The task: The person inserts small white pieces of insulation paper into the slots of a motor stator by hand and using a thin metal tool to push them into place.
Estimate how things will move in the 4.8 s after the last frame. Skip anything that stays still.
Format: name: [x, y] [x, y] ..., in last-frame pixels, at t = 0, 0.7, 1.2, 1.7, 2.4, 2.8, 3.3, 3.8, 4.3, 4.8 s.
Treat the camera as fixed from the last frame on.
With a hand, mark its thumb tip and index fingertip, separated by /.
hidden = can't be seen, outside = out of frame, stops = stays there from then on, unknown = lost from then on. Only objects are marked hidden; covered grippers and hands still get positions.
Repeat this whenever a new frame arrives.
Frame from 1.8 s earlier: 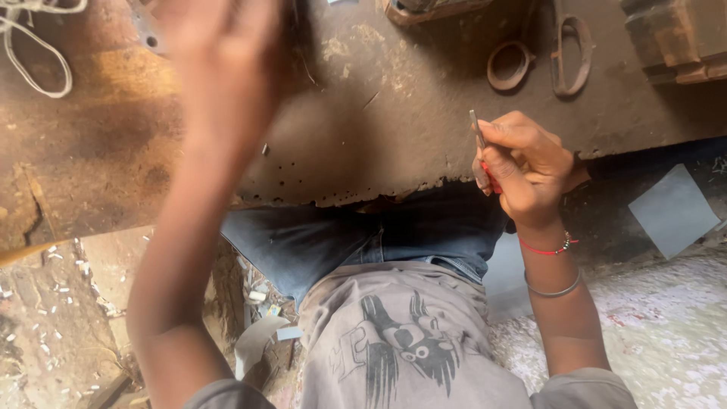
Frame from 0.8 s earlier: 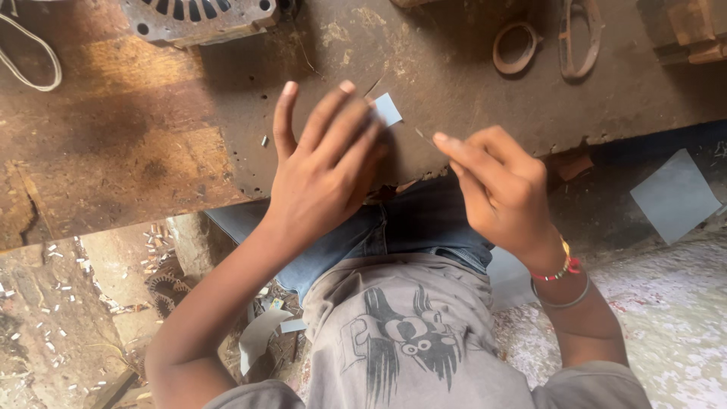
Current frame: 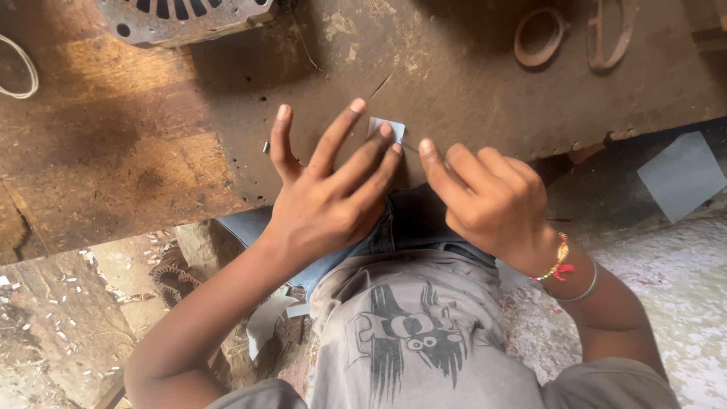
red-handled screwdriver: [416, 150] [423, 212] [412, 140] [398, 154] [505, 147] [505, 137] [509, 140] [465, 139] [423, 138] [413, 140]
small insulation paper square: [386, 133] [381, 134] [380, 138] [374, 134] [383, 186] hidden hidden hidden hidden hidden
small insulation paper square: hidden hidden hidden hidden hidden hidden [374, 8] [381, 137] stops
left hand: [379, 183]/[393, 148] [373, 166]/[380, 153] [370, 176]/[381, 141] [366, 179]/[382, 149] [374, 204]/[384, 191] unknown
right hand: [453, 171]/[424, 142] [466, 210]/[433, 201] [450, 163]/[421, 137] [432, 165]/[409, 145] [500, 139]/[487, 121] [513, 132]/[504, 114] [516, 137]/[506, 120] [481, 156]/[471, 140] [459, 158]/[435, 132] [453, 165]/[422, 138]

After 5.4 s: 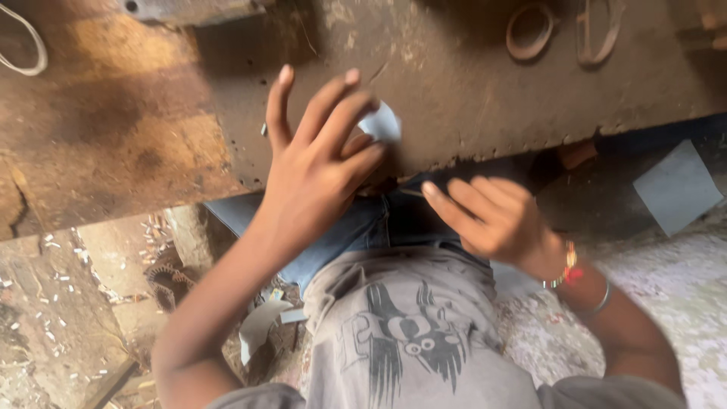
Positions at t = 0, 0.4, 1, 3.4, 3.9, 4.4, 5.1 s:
red-handled screwdriver: [415, 193] [413, 135] [409, 128] [505, 120] [498, 126] [406, 143] [403, 150]
left hand: [377, 152]/[381, 140] [386, 173]/[383, 131] [395, 171]/[396, 138] unknown
right hand: [455, 192]/[429, 179] [453, 164]/[428, 137] [446, 155]/[419, 123] [509, 117]/[507, 95] [503, 121]/[494, 108] [450, 161]/[415, 134] [427, 160]/[412, 144]

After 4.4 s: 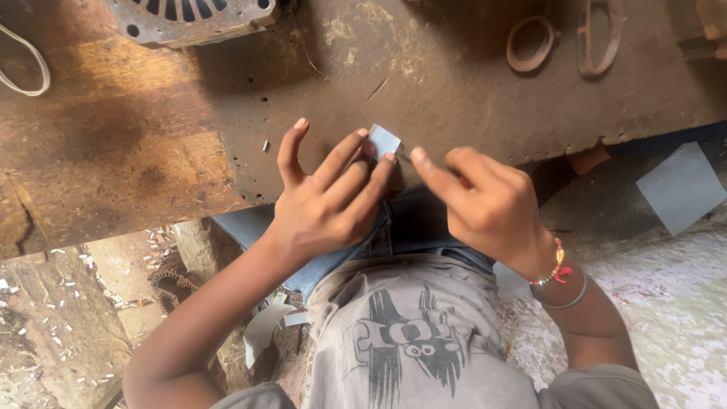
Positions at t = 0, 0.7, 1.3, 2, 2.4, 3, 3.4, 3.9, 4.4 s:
red-handled screwdriver: [407, 159] [404, 164] [415, 195] [390, 139] [439, 124] [516, 101] [512, 99] stops
small insulation paper square: [383, 142] [378, 136] [368, 145] [364, 143] [376, 152] hidden hidden hidden hidden
left hand: [372, 180]/[389, 153] [367, 187]/[389, 137] [368, 167]/[375, 144] [355, 183]/[370, 156] [365, 194]/[376, 159] outside outside outside unknown
right hand: [451, 176]/[415, 150] [429, 175]/[413, 159] [449, 202]/[424, 190] [421, 163]/[402, 141] [449, 163]/[425, 156] [525, 95]/[515, 76] [519, 91]/[508, 75] [514, 87]/[502, 76] [520, 85]/[506, 75]

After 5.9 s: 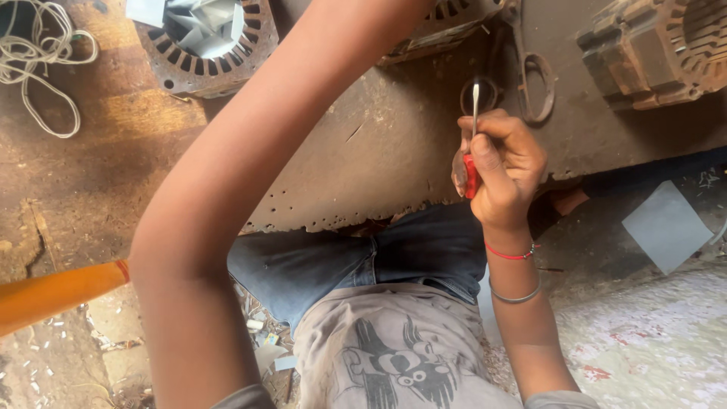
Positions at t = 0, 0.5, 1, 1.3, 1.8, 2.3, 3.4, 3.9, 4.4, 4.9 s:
red-handled screwdriver: [474, 142] [476, 145] [473, 146] [477, 148] [476, 147] [386, 178] [402, 208] [379, 187] [415, 186] [455, 184]
stack of insulation papers: hidden hidden hidden [334, 29] [325, 59] stops
small insulation paper square: hidden hidden hidden hidden [348, 132] [359, 173] [356, 186] [357, 184] hidden hidden
right hand: [478, 138]/[466, 130] [480, 135]/[466, 125] [480, 141]/[466, 131] [483, 143]/[469, 133] [482, 145]/[469, 135] [419, 200]/[394, 177] [441, 226]/[412, 208] [416, 207]/[386, 184] [439, 190]/[420, 181] [459, 178]/[452, 163]

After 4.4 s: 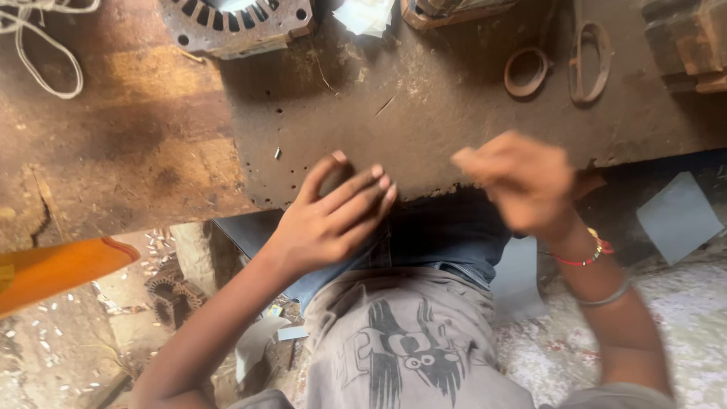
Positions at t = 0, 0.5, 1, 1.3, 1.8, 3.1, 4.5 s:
red-handled screwdriver: [452, 164] [497, 164] [502, 162] [504, 163] [504, 164] [409, 173] [416, 154]
left hand: [382, 210]/[395, 188] outside [249, 1]/outside [327, 66]/[352, 24] [360, 115]/[363, 87] [383, 183]/[391, 149] [377, 187]/[411, 177]
right hand: [479, 171]/[461, 160] [502, 158]/[496, 141] [508, 156]/[499, 145] [509, 157]/[498, 146] [508, 158]/[499, 147] [436, 182]/[420, 164] [454, 176]/[425, 149]

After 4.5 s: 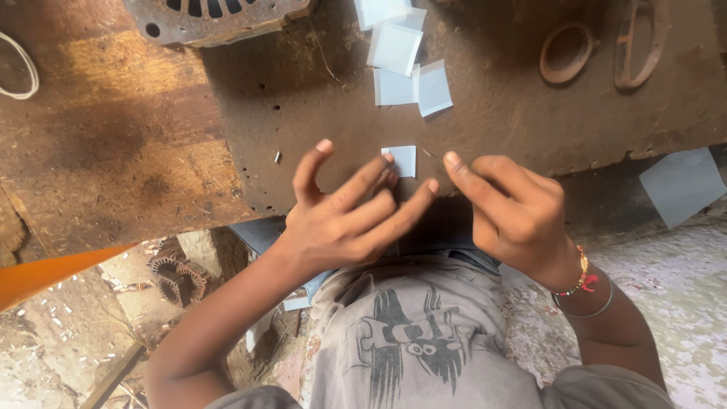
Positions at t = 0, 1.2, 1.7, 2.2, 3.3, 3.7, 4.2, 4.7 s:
red-handled screwdriver: [437, 159] [414, 167] [510, 138] [520, 142] [480, 174] [453, 185] [448, 187] [474, 188]
small insulation paper square: [399, 161] [386, 150] hidden hidden hidden hidden hidden hidden
small insulation paper square: [433, 87] [433, 87] [433, 87] [433, 87] [423, 160] [422, 161] [416, 164] [413, 164]
left hand: [393, 193]/[432, 185] [392, 187]/[394, 147] [365, 187]/[374, 182] outside [424, 185]/[437, 156] [413, 217]/[433, 186] [421, 195]/[433, 161] [402, 188]/[424, 170]
right hand: [480, 182]/[449, 156] [436, 177]/[425, 161] [519, 139]/[510, 124] [524, 141]/[518, 120] [505, 193]/[491, 175] [496, 192]/[467, 175] [483, 191]/[473, 184] [513, 203]/[490, 187]

